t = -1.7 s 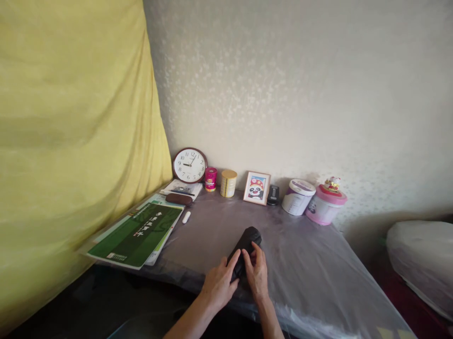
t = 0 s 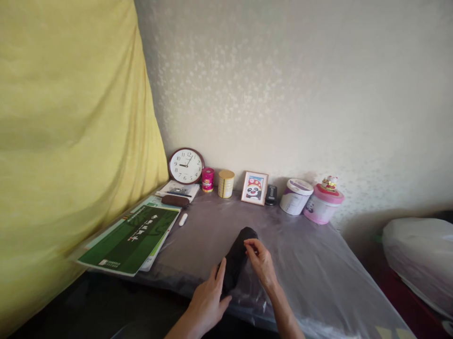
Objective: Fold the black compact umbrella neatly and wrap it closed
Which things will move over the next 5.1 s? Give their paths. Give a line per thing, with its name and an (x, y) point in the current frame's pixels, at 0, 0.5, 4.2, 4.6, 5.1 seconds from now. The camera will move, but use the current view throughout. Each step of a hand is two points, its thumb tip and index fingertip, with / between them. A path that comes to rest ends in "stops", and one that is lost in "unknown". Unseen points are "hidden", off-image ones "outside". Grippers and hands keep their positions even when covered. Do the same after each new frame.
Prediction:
black compact umbrella: (237, 258) (235, 257) (245, 252) (259, 263) (258, 265)
left hand: (225, 296)/(225, 259) (216, 301)/(223, 261) (236, 286)/(238, 257) (230, 291)/(233, 255) (234, 293)/(235, 257)
right hand: (248, 245)/(245, 243) (237, 255)/(227, 246) (271, 264)/(273, 273) (300, 276)/(298, 282) (272, 240)/(264, 239)

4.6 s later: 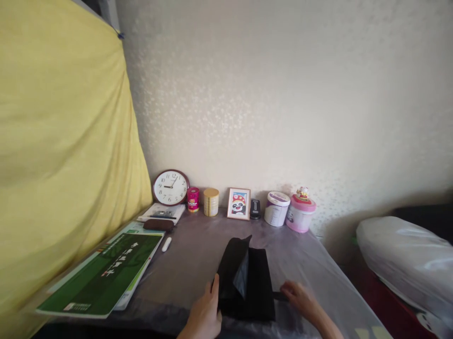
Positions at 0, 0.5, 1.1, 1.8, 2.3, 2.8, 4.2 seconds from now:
left hand: (215, 314)/(218, 274) (218, 316)/(219, 276) (218, 320)/(228, 289) (222, 309)/(234, 282) (221, 304)/(233, 284) (222, 332)/(229, 280) (224, 325)/(226, 283)
right hand: (282, 286)/(281, 293) (252, 252)/(245, 252) (228, 253)/(224, 254) (234, 248)/(228, 250) (228, 260)/(222, 266) (262, 251)/(259, 249) (232, 258)/(234, 251)

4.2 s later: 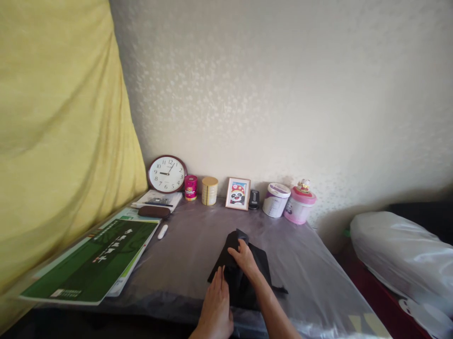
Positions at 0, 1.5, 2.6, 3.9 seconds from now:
left hand: (221, 313)/(225, 273) (220, 289)/(232, 269) (220, 314)/(230, 267) (232, 308)/(235, 272)
right hand: (231, 248)/(233, 241) (238, 234)/(234, 233) (263, 257)/(263, 257) (224, 248)/(220, 256)

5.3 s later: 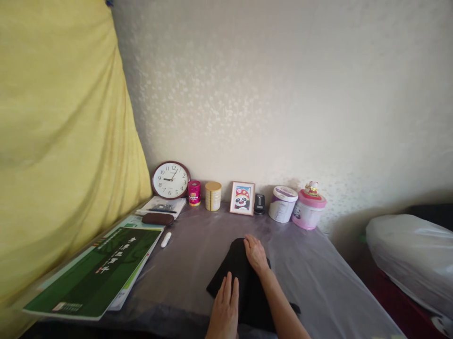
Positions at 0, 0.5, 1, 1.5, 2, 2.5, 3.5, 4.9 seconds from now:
black compact umbrella: (243, 281) (246, 281) (244, 280) (245, 281) (241, 280) (238, 281) (238, 277) (251, 270)
left hand: (225, 321)/(236, 280) (225, 326)/(230, 276) (224, 326)/(230, 275) (226, 330)/(232, 278) (228, 331)/(233, 293) (221, 326)/(223, 292) (219, 302)/(233, 280) (221, 298)/(226, 263)
right hand: (247, 242)/(244, 239) (272, 264)/(269, 267) (265, 264)/(263, 271) (261, 256)/(257, 261) (236, 248)/(237, 244) (228, 256)/(225, 251) (234, 243)/(227, 247) unknown

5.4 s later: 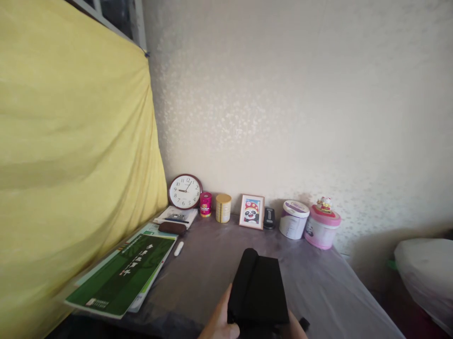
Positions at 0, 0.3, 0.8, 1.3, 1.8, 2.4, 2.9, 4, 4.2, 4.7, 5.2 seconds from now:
black compact umbrella: (255, 290) (259, 296) (263, 303) (262, 302) (259, 303) (258, 301) (257, 301) (260, 303) (260, 303) (257, 302) (256, 302)
left hand: (233, 332)/(238, 280) outside/(236, 291) outside/(238, 294) outside/(240, 295) outside/(240, 300) outside/(251, 301) outside/(247, 298) outside/(248, 296) outside/(247, 295) outside/(244, 296) outside/(237, 298)

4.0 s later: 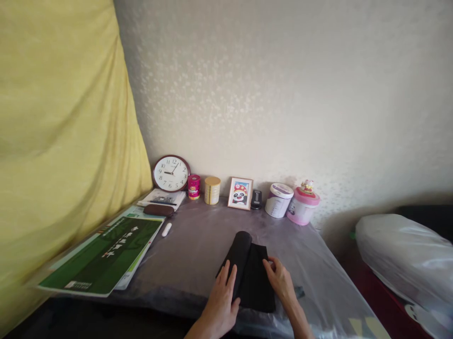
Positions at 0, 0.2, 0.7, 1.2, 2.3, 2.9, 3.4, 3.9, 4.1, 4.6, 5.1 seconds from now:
left hand: (231, 302)/(235, 266) (228, 310)/(235, 266) (225, 312)/(232, 266) (225, 308)/(225, 269) (227, 305)/(235, 269) (224, 313)/(231, 266) (224, 310)/(231, 264) (222, 309)/(230, 265) (223, 308)/(230, 264) (224, 310)/(230, 265) (224, 311)/(229, 269)
right hand: (265, 260)/(265, 260) (263, 261)/(263, 260) (244, 246)/(243, 244) (233, 247)/(234, 243) (238, 236)/(233, 234) (241, 238)/(237, 234) (265, 255)/(263, 256) (261, 260)/(262, 257) (264, 261)/(262, 259) (255, 247)/(253, 253) (234, 243)/(233, 239)

